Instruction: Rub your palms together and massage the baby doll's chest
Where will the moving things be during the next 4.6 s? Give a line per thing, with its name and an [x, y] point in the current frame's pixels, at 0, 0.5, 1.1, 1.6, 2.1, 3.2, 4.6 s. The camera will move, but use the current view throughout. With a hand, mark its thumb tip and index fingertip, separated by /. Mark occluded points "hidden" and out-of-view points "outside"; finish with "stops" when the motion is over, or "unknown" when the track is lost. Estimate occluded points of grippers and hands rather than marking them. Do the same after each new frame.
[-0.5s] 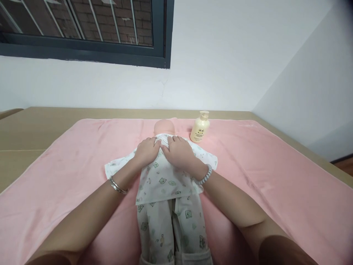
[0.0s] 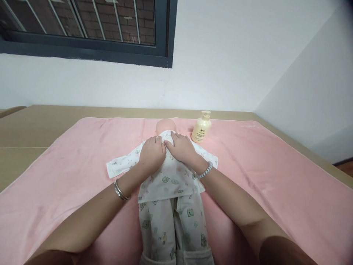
left hand: [162, 143]/[161, 140] [164, 143]/[160, 139] [166, 145]/[162, 139] [164, 147]/[163, 142] [160, 138]/[161, 136] [161, 131]/[163, 130] [185, 99]/[193, 105]
right hand: [167, 141]/[170, 137] [168, 139]/[170, 142] [169, 138]/[173, 133] [168, 140]/[171, 138] [167, 140]/[170, 135] [165, 153]/[162, 138] [200, 121]/[200, 109]

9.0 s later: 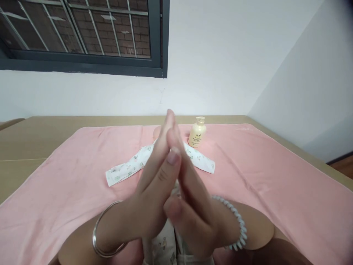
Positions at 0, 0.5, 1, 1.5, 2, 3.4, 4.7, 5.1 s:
left hand: [171, 150]/[174, 114] [192, 186]/[190, 136] [155, 158]/[170, 124] [174, 160]/[175, 129] [154, 144]/[155, 138] [155, 148]/[158, 143] [167, 155]/[162, 145] [168, 152]/[163, 145]
right hand: [160, 213]/[187, 128] [201, 174]/[188, 115] unknown

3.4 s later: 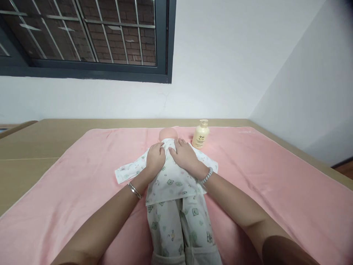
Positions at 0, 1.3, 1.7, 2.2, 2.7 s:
left hand: [161, 148]/[164, 144] [173, 155]/[168, 146] [174, 152]/[169, 146] [176, 155]/[172, 146] [177, 155]/[173, 147]

